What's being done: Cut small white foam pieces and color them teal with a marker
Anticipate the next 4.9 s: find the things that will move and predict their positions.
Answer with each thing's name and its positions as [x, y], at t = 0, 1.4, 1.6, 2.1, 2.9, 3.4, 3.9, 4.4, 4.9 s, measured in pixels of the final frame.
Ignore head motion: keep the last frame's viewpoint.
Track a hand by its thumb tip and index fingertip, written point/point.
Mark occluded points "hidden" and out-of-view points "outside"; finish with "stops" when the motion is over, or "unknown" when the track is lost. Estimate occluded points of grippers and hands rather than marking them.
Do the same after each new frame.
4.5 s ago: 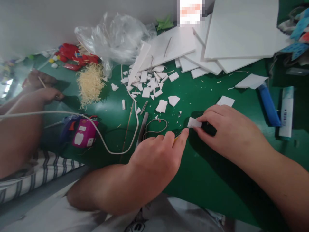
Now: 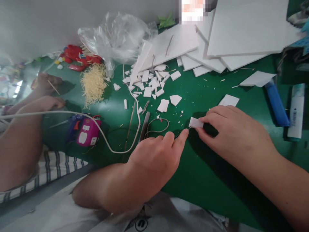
left hand: [167, 145]/[184, 132] [172, 144]/[187, 129] [173, 143]/[188, 128] [172, 145]/[189, 129] [171, 147]/[188, 127] [173, 148]/[188, 127] [171, 147]/[188, 129] [170, 149]/[188, 127] [172, 147]/[190, 128]
right hand: [200, 123]/[203, 128] [199, 125]/[199, 121] [200, 126]/[200, 121] [199, 126]/[198, 122] stops

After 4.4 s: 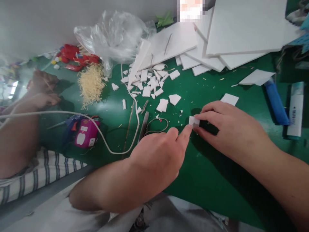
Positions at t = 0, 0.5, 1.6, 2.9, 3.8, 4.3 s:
yellow utility knife: hidden hidden hidden hidden [173, 138] [176, 164]
left hand: [170, 149]/[187, 127] [172, 147]/[189, 127] [172, 145]/[189, 127] [168, 144]/[187, 130] [164, 146]/[184, 133] [185, 128]/[180, 125]
right hand: [196, 122]/[195, 122] [196, 123]/[195, 121] [196, 124]/[195, 122] [195, 124]/[196, 124] [201, 119]/[200, 115] [199, 126]/[194, 119]

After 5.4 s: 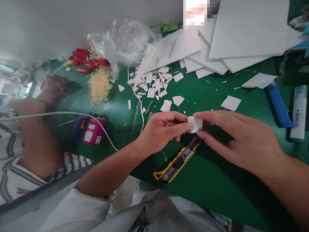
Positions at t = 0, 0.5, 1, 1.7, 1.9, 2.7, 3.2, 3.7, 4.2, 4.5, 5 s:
small notched white foam piece: [195, 124] [196, 126] [196, 125] [197, 126] [197, 126] [213, 112] [207, 113] [212, 113] [207, 116] stops
yellow utility knife: [179, 162] [179, 162] [179, 162] [179, 162] [179, 162] [179, 162] [179, 162] [183, 137] [152, 90] [150, 91] [150, 101]
left hand: [196, 126]/[190, 128] [194, 128]/[191, 125] [195, 130]/[191, 123] [194, 132]/[192, 126] [193, 130]/[192, 122] [186, 121]/[181, 121] [185, 126]/[174, 125] [176, 147]/[175, 142] [150, 96]/[150, 90] [157, 94]/[149, 88] [150, 90]/[159, 85]
right hand: [203, 129]/[193, 120] [201, 125]/[196, 118] [200, 126]/[194, 116] [199, 125]/[194, 116] [199, 126]/[193, 117] [213, 111]/[213, 104] [210, 113]/[206, 106] [218, 110]/[207, 107] [212, 113]/[206, 107] [214, 112]/[207, 106] [215, 112]/[207, 106]

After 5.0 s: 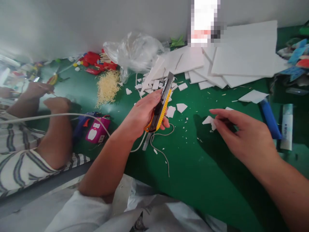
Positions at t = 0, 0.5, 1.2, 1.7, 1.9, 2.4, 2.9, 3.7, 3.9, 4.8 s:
small notched white foam piece: [210, 122] [209, 123] [205, 129] [205, 129] [206, 124] [207, 121] [206, 123] [199, 131] [193, 143] [193, 143]
yellow utility knife: [161, 106] [158, 102] [154, 107] [145, 112] stops
angular white foam piece: [170, 111] [170, 111] [170, 111] [174, 111] [180, 118] [197, 135] [198, 142] [190, 124] [184, 118] [201, 127]
left hand: [160, 96]/[167, 93] [160, 112]/[161, 80] [149, 115]/[153, 109] [171, 115]/[169, 113] [175, 121]/[174, 120] [193, 137]/[192, 134] [194, 142]/[193, 142] [185, 127]/[187, 125] [181, 119]/[183, 118] [196, 129]/[200, 126]
right hand: [215, 120]/[209, 114] [213, 121]/[207, 116] [211, 123]/[204, 123] [205, 132]/[200, 123] [209, 127]/[202, 120] [210, 125]/[203, 120] [211, 126]/[203, 120] [208, 133]/[195, 117] [201, 144]/[190, 121] [207, 128]/[202, 123]

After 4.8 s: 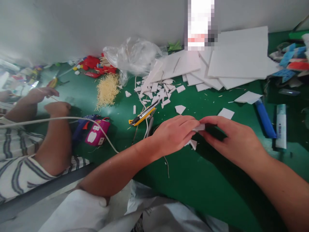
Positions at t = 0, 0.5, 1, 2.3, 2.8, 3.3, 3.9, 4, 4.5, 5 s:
small notched white foam piece: [192, 144] [194, 145] [207, 152] [170, 115] [190, 135] [196, 144] [192, 135] [190, 132] [185, 132] [192, 149]
angular white foam piece: [199, 128] [207, 118] [210, 116] [211, 114] [211, 114] [202, 120] [202, 122] [202, 122] [197, 127] [198, 126]
left hand: [194, 130]/[198, 127] [186, 145]/[191, 144] [205, 160]/[198, 160] [166, 120]/[164, 119] [184, 143]/[180, 141] [188, 147]/[188, 145] [185, 137]/[190, 133] [184, 135]/[189, 131] [179, 136]/[181, 134] [185, 153]/[186, 150]
right hand: [205, 128]/[200, 124] [212, 120]/[211, 116] [216, 118]/[215, 115] [215, 116]/[216, 113] [215, 117]/[215, 114] [208, 123]/[206, 119] [208, 124]/[206, 121] [207, 124]/[206, 121] [204, 127]/[201, 128] [205, 127]/[201, 125]

